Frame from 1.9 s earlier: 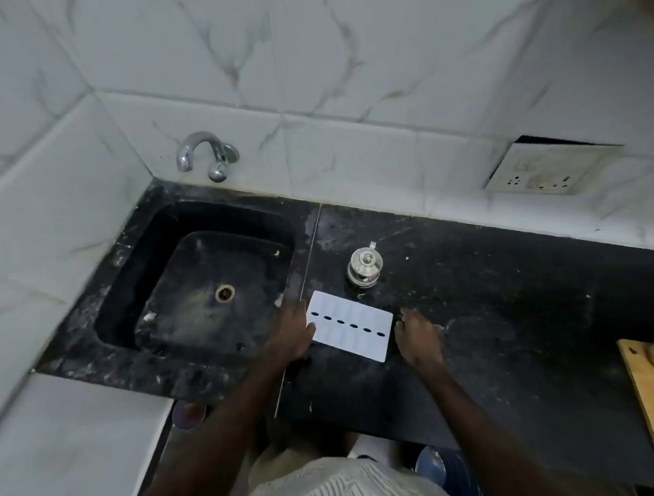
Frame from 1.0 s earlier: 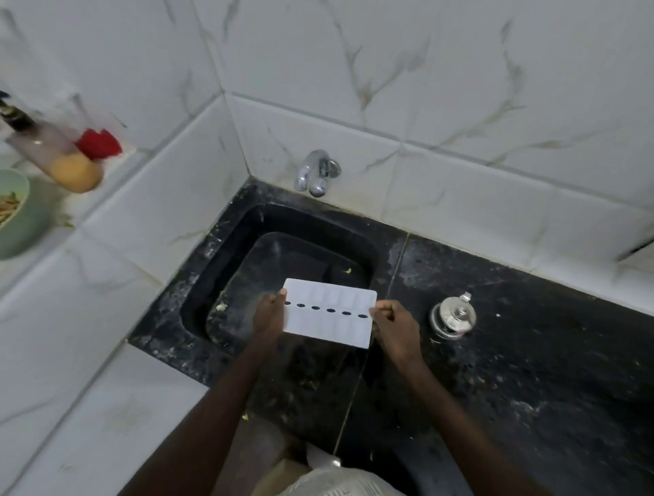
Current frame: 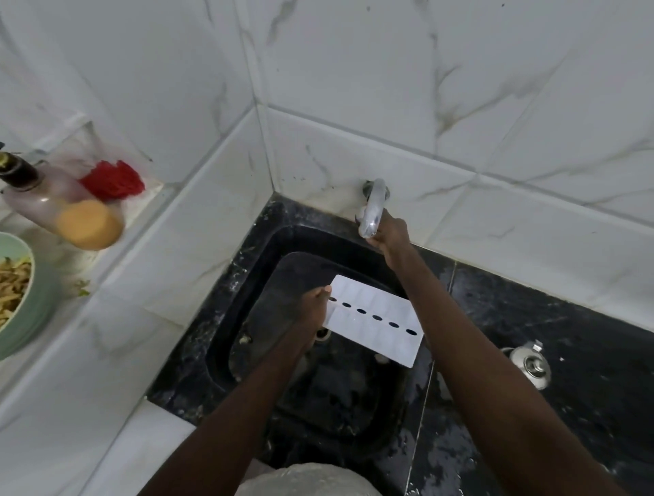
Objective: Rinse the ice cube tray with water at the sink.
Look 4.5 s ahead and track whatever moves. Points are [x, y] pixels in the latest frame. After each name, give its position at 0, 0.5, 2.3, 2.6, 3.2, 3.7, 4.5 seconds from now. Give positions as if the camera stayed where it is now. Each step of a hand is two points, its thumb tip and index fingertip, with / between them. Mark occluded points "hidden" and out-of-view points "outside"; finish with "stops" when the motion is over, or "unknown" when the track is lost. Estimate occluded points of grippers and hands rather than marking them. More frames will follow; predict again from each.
white ice cube tray: [372, 319] [382, 313] [390, 298] [390, 298] [385, 324] [389, 326] [374, 328]
left hand: [326, 292]/[332, 298] [338, 287]/[343, 293] [344, 273]/[345, 276] [343, 272]/[346, 276] [340, 291]/[341, 295] [344, 296]/[349, 301] [327, 291]/[333, 296]
right hand: [371, 209]/[367, 223] [367, 225]/[365, 230] [378, 221]/[378, 222] [373, 224]/[374, 229] [377, 284]/[364, 282] [360, 301]/[362, 311] [342, 299]/[337, 297]

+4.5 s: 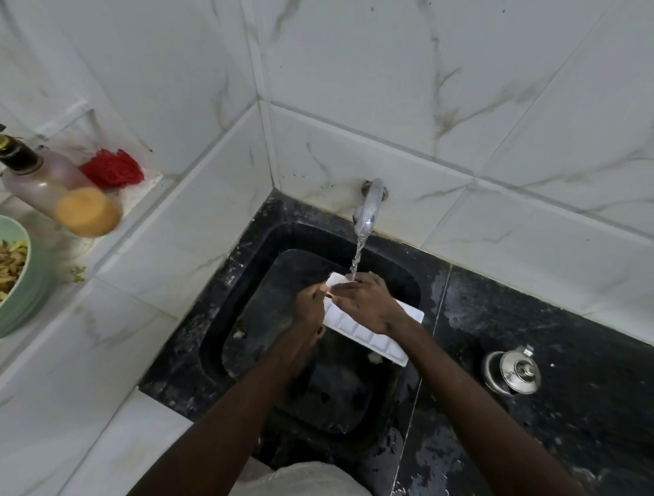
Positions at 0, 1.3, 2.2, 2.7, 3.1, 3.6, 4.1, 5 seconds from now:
white ice cube tray: [368, 327] [360, 311] [352, 304] [351, 302] [349, 304] [341, 304] [335, 305] [320, 297]
left hand: [322, 288]/[328, 294] [319, 286]/[325, 289] [328, 292]/[331, 300] [323, 290]/[326, 296] [319, 291]/[322, 297] [313, 292]/[314, 297] [306, 291]/[306, 298] [319, 294]/[305, 281]
right hand: [337, 296]/[332, 295] [349, 291]/[350, 290] [352, 302]/[353, 291] [338, 301]/[346, 290] [338, 305]/[342, 298] [346, 301]/[351, 293] [348, 304]/[348, 300] [355, 302]/[350, 295]

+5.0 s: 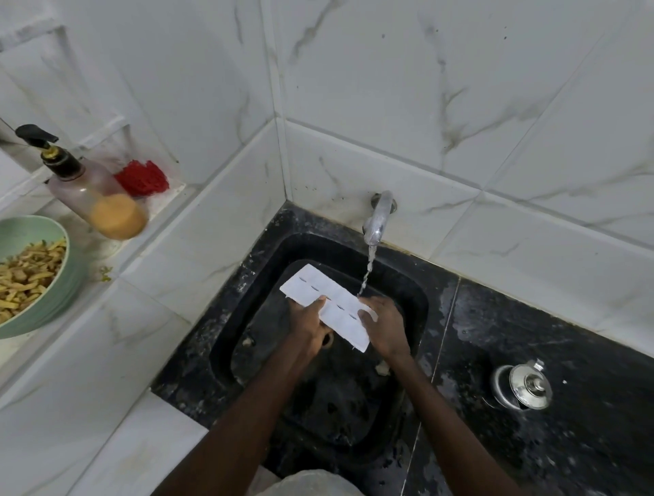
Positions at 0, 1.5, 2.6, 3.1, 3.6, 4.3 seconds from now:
white ice cube tray: [329, 305] [323, 300] [320, 303] [319, 303] [324, 300] [350, 340]
left hand: [328, 301]/[314, 289] [321, 299]/[308, 296] [316, 300]/[310, 296] [314, 296]/[315, 298] [302, 302]/[315, 297] [337, 313]/[343, 310]
right hand: [362, 311]/[358, 304] [357, 311]/[358, 304] [373, 306]/[373, 298] [372, 305]/[373, 310] [364, 315]/[356, 306] [361, 296]/[358, 285]

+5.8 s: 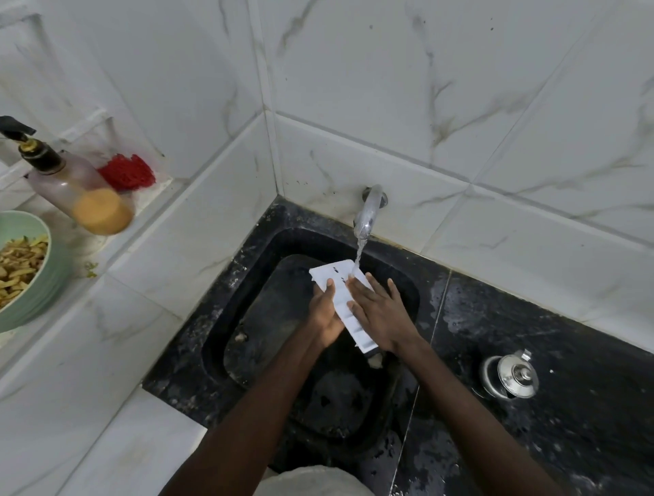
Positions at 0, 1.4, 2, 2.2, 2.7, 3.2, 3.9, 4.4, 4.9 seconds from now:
white ice cube tray: [347, 304] [355, 334] [357, 329] [358, 329] [360, 327] [349, 321] [346, 319] [340, 307] [337, 307]
left hand: [333, 281]/[337, 281] [338, 317]/[338, 302] [346, 313]/[349, 296] [345, 309]/[342, 293] [347, 309]/[342, 292] [341, 307]/[337, 289] [334, 302]/[330, 286] [330, 297]/[323, 280] [327, 298]/[318, 283]
right hand: [353, 302]/[351, 281] [368, 301]/[365, 285] [352, 293]/[346, 287] [360, 290]/[351, 288] [363, 285]/[359, 282] [356, 297]/[351, 293] [355, 295]/[346, 293] [357, 295]/[352, 295] [340, 300]/[339, 298]

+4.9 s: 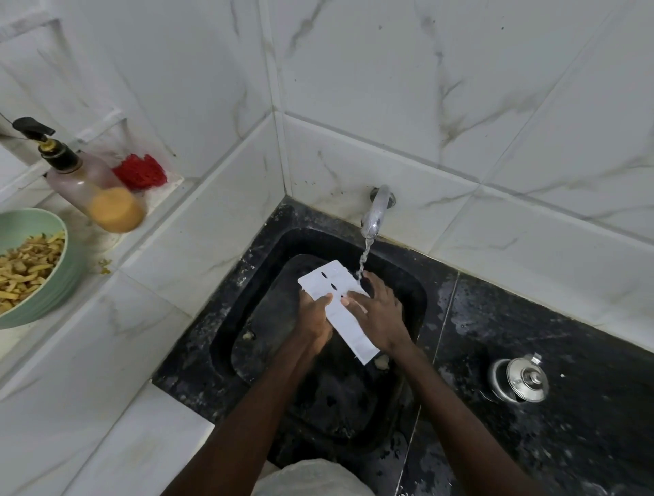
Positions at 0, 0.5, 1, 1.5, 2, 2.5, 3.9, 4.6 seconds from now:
white ice cube tray: [343, 307] [338, 302] [338, 302] [341, 293] [330, 289] [327, 287] [335, 306] [348, 327]
left hand: [334, 297]/[325, 282] [333, 287]/[321, 276] [333, 292]/[324, 280] [334, 285]/[326, 276] [324, 281]/[311, 271] [324, 280]/[313, 270] [325, 293]/[321, 286] [327, 293]/[336, 295]
right hand: [347, 299]/[346, 298] [358, 297]/[351, 294] [362, 305]/[361, 298] [353, 304]/[355, 295] [367, 292]/[364, 288] [349, 302]/[352, 295] [353, 295]/[352, 277] [338, 310]/[340, 284]

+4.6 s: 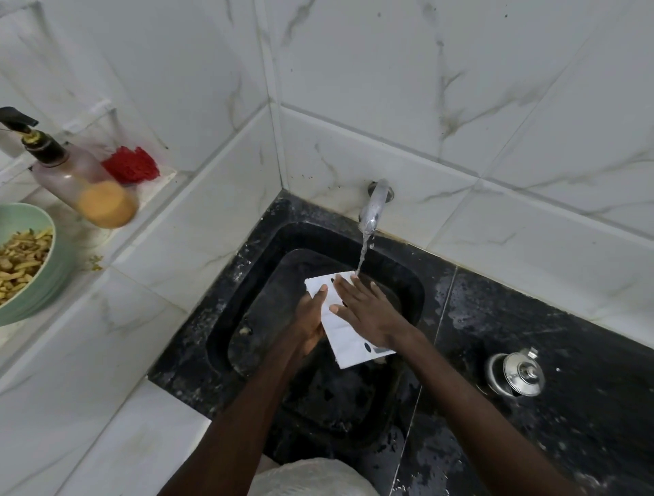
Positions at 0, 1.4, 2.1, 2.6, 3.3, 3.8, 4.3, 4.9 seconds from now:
white ice cube tray: [345, 322] [336, 304] [348, 299] [331, 293] [358, 311] [354, 305] [351, 291] [338, 289]
left hand: [324, 288]/[334, 290] [335, 299]/[328, 295] [342, 287]/[336, 282] [327, 282]/[320, 275] [353, 300]/[346, 286] [347, 289]/[339, 275] [343, 279]/[338, 268] [329, 285]/[325, 279]
right hand: [336, 306]/[337, 279] [373, 324]/[386, 302] [354, 279]/[356, 263] [364, 308]/[361, 293] [363, 272]/[367, 261] [354, 288]/[353, 270] [358, 287]/[355, 268] [350, 312]/[349, 293]

